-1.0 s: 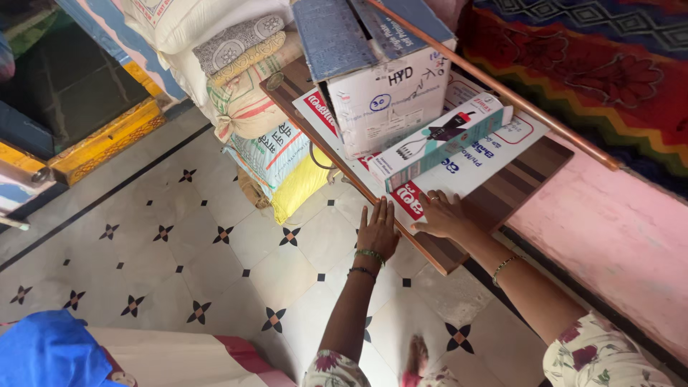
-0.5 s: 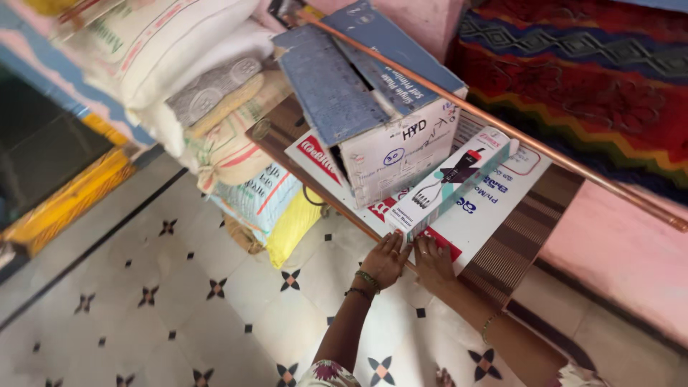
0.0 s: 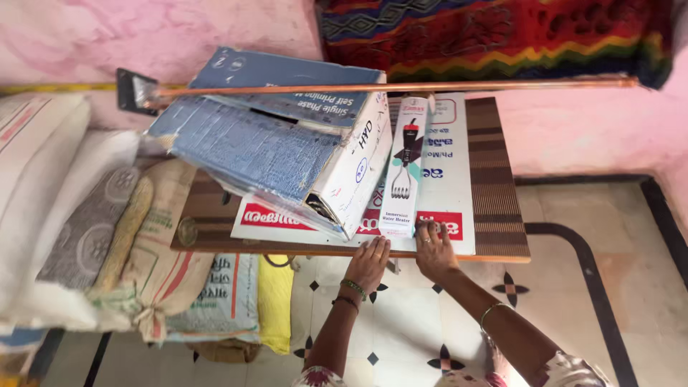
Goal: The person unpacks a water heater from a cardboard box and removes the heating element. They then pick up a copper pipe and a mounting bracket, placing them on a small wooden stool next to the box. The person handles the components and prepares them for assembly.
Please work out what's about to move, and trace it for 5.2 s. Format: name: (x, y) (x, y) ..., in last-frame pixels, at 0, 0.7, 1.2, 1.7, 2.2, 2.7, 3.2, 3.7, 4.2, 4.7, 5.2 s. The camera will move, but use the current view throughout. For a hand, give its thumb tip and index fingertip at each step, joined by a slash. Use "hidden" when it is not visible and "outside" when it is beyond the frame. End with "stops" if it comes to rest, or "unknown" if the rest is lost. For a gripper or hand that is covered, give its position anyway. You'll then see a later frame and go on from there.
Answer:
copper-coloured pole with black bracket end: (376, 87) (376, 87) (376, 87) (376, 87) (376, 87) (376, 87) (376, 87) (376, 87) (384, 103) (383, 97) (366, 104)
left hand: (383, 261)/(388, 240) (379, 255)/(394, 242) (386, 240)/(402, 226) (253, 264)/(262, 246) (236, 254)/(230, 223) (232, 251)/(230, 220) (243, 236)/(230, 212) (242, 243)/(229, 216) (231, 260)/(235, 221) (177, 112)/(180, 114) (225, 114)/(233, 106)
right hand: (420, 250)/(421, 222) (413, 266)/(422, 231) (425, 249)/(435, 216) (355, 264)/(360, 231) (230, 251)/(228, 224) (233, 253)/(236, 224) (221, 260)/(227, 235) (313, 109)/(317, 110) (353, 83)/(359, 92) (355, 98)/(362, 101) (343, 100)/(353, 108)

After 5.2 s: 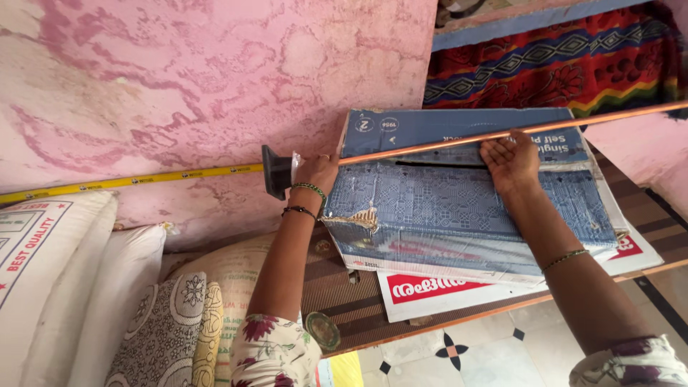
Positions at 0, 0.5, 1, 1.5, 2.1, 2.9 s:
copper-coloured pole with black bracket end: (500, 134) (482, 139) (433, 162) (312, 150) (288, 185) (277, 205)
left hand: (327, 168)/(330, 158) (319, 174)/(319, 162) (280, 245)/(274, 245) (313, 294)/(316, 293) (313, 303)/(314, 297) (295, 288)/(304, 286)
right hand: (517, 130)/(498, 139) (542, 122)/(499, 130) (505, 85)/(505, 144) (210, 158)/(255, 200) (202, 206)/(237, 234) (209, 227)/(247, 247)

